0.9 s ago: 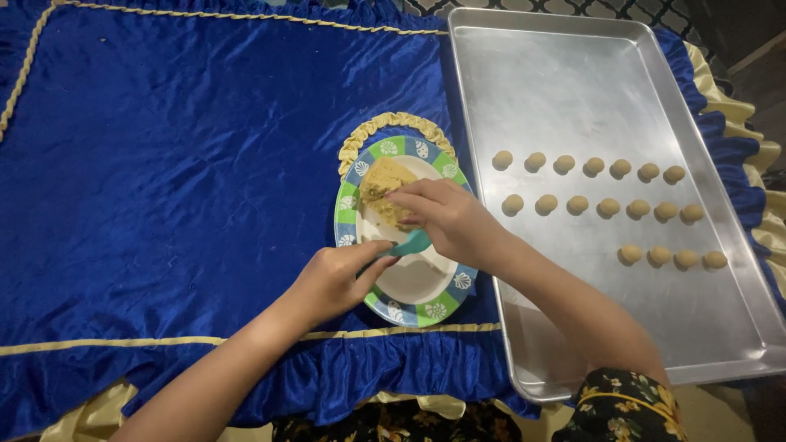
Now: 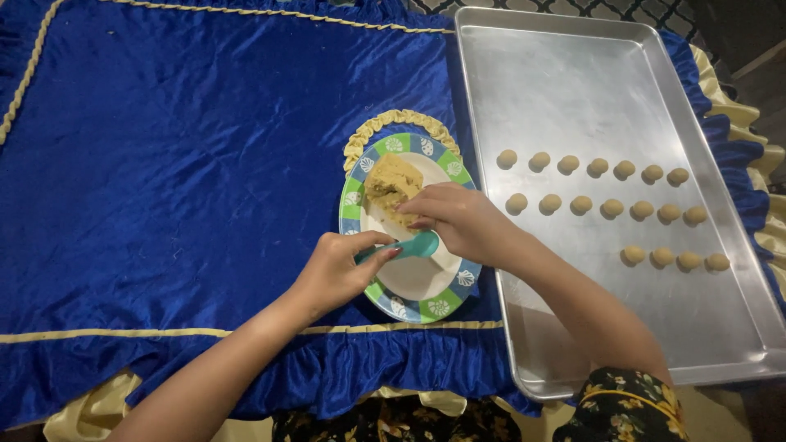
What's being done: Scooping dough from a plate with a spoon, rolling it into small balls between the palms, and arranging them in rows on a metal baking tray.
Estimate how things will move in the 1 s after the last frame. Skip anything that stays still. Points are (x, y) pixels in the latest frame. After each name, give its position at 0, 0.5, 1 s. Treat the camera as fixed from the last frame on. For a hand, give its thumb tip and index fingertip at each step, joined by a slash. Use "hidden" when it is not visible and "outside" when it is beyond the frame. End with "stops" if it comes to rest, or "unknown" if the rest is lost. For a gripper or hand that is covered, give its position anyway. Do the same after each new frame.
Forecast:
small piece of yellow dough: (411, 221) (415, 221) (427, 211)
right hand: (415, 221)/(398, 213) (422, 219)/(401, 210) (433, 181)/(411, 172)

